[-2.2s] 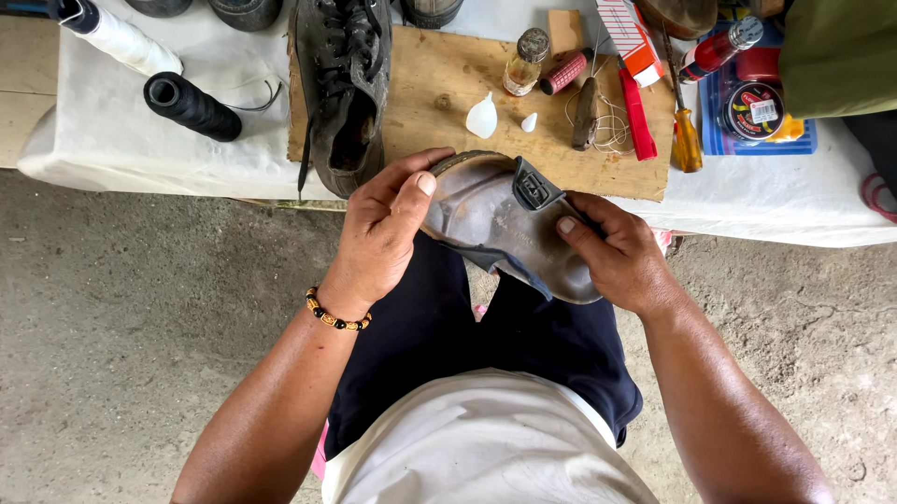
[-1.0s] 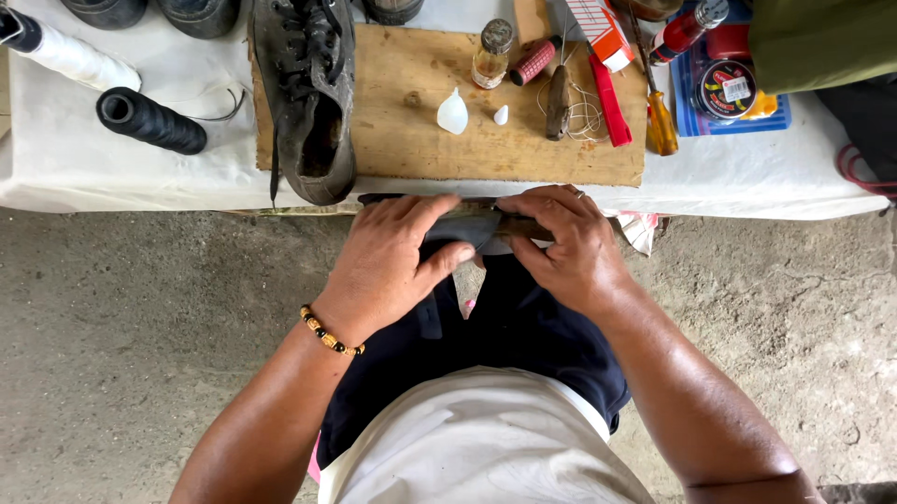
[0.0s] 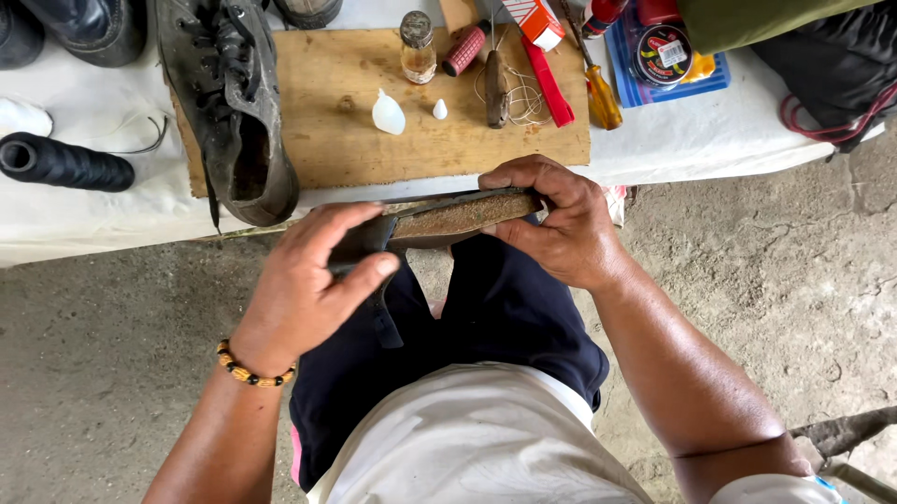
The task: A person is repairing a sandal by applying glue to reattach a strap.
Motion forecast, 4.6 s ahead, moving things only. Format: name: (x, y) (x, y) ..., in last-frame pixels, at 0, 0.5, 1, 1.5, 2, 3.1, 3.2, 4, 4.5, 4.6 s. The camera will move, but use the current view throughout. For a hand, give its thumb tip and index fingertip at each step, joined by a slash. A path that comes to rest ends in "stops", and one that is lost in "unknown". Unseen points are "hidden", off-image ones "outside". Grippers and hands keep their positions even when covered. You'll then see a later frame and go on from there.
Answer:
brown sandal with gray buckle strap: (437, 224) (442, 229) (442, 235) (426, 245) (409, 254) (387, 211) (383, 208) (408, 244) (399, 242) (397, 244)
left hand: (389, 254)/(378, 204) (437, 257)/(423, 209) (405, 260)/(405, 212) (392, 241)/(396, 182) (366, 204)/(385, 174) (333, 180)/(332, 172) (321, 199)/(310, 182) (452, 293)/(454, 268) (463, 287)/(467, 251) (457, 274)/(463, 244)
right hand: (485, 226)/(495, 183) (481, 235)/(479, 196) (486, 227)/(488, 172) (456, 248)/(454, 195) (433, 262)/(434, 170) (473, 218)/(458, 179) (493, 213)/(478, 175) (481, 202)/(478, 190) (480, 215)/(473, 212) (477, 232)/(473, 211)

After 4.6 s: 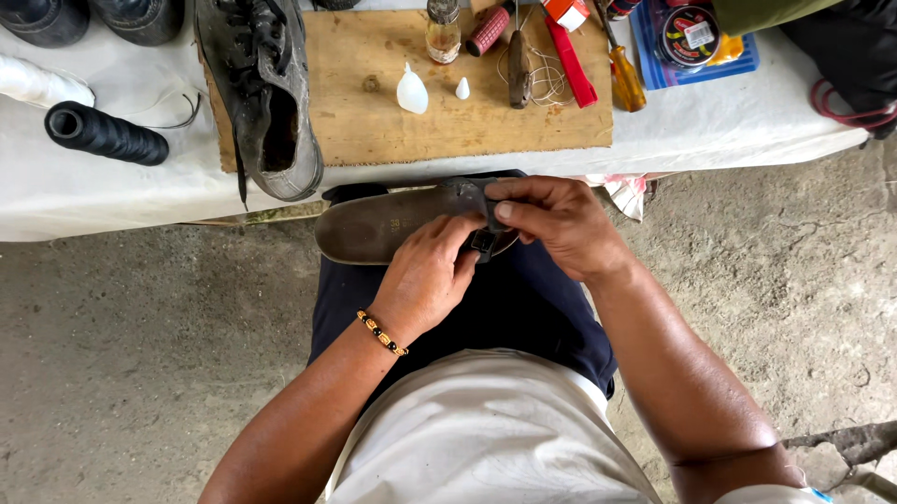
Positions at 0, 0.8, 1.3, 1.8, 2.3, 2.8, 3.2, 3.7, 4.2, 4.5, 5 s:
left hand: (475, 253)/(482, 223) (471, 243)/(478, 214) (474, 244)/(478, 206) (478, 240)/(487, 201) (481, 231)/(484, 204) (481, 247)/(482, 224) (473, 242)/(480, 205) (481, 247)/(476, 213) (481, 241)/(473, 217) (484, 242)/(474, 216) (473, 237)/(473, 211)
right hand: (497, 211)/(494, 191) (494, 205)/(496, 194) (501, 203)/(494, 194) (497, 209)/(490, 189) (497, 234)/(496, 214) (484, 238)/(488, 235) (490, 243)/(491, 234) (505, 201)/(499, 202) (507, 207)/(498, 207) (502, 203)/(497, 204) (487, 243)/(488, 236)

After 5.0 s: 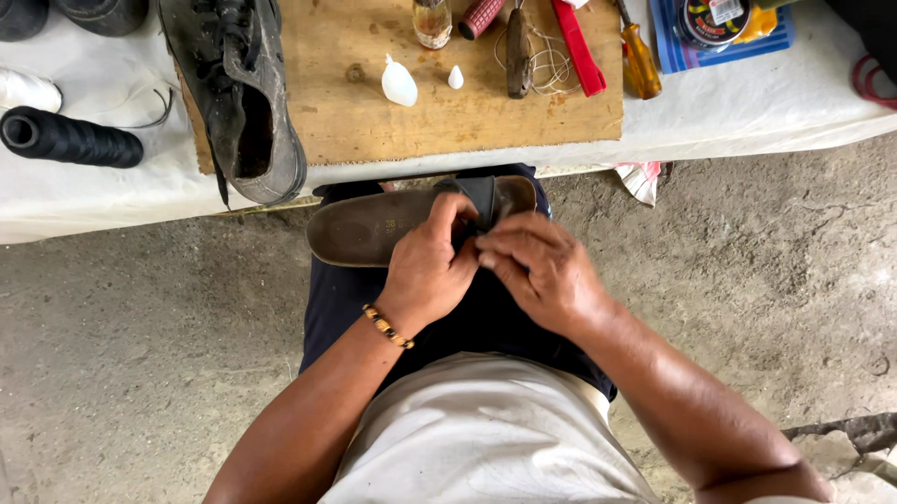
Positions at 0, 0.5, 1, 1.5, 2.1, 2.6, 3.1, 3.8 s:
brown sandal with gray buckle strap: (421, 220) (419, 221) (418, 221) (419, 222) (420, 224) (424, 237) (423, 250) (452, 241)
left hand: (469, 240)/(468, 213) (469, 262)/(472, 218) (471, 258)/(477, 218) (472, 262)/(476, 222) (471, 256)/(476, 223) (475, 255)/(461, 233) (481, 274)/(474, 219) (383, 218)/(382, 198)
right hand: (481, 250)/(482, 243) (490, 263)/(496, 243) (490, 238)/(493, 226) (486, 250)/(490, 236) (483, 250)/(491, 229) (520, 213)/(528, 189) (514, 227)/(508, 207) (553, 225)/(544, 208)

